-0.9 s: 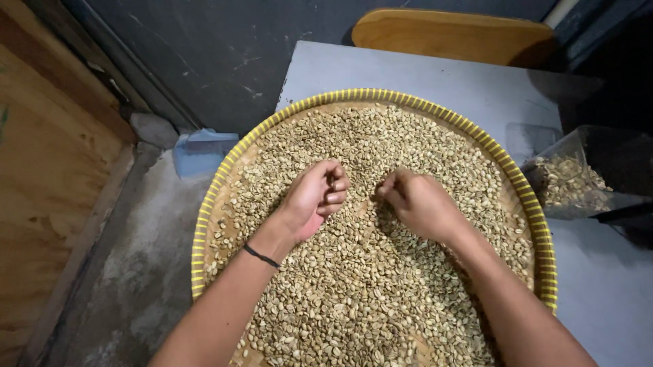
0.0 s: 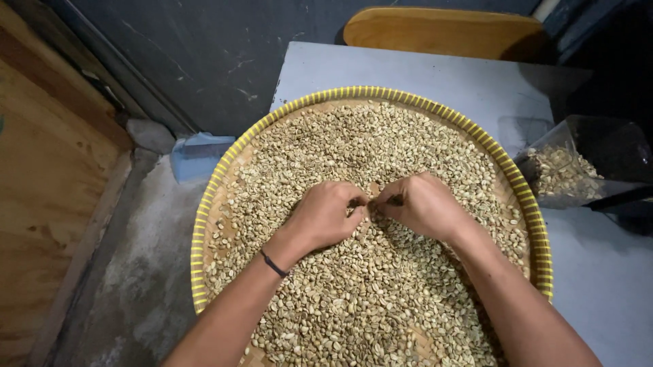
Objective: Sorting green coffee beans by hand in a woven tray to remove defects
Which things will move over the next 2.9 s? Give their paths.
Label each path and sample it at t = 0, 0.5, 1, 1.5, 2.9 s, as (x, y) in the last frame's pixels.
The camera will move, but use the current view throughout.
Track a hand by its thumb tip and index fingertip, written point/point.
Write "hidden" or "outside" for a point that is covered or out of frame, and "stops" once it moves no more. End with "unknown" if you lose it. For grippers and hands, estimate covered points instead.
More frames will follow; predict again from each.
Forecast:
left hand: (361, 216)/(364, 211) (366, 215)/(366, 214) (338, 169)/(344, 180) (342, 241)/(353, 239) (333, 187)/(332, 204)
right hand: (382, 211)/(376, 210) (409, 179)/(404, 189) (391, 197)/(378, 205) (367, 231)/(361, 236) (356, 230)/(351, 229)

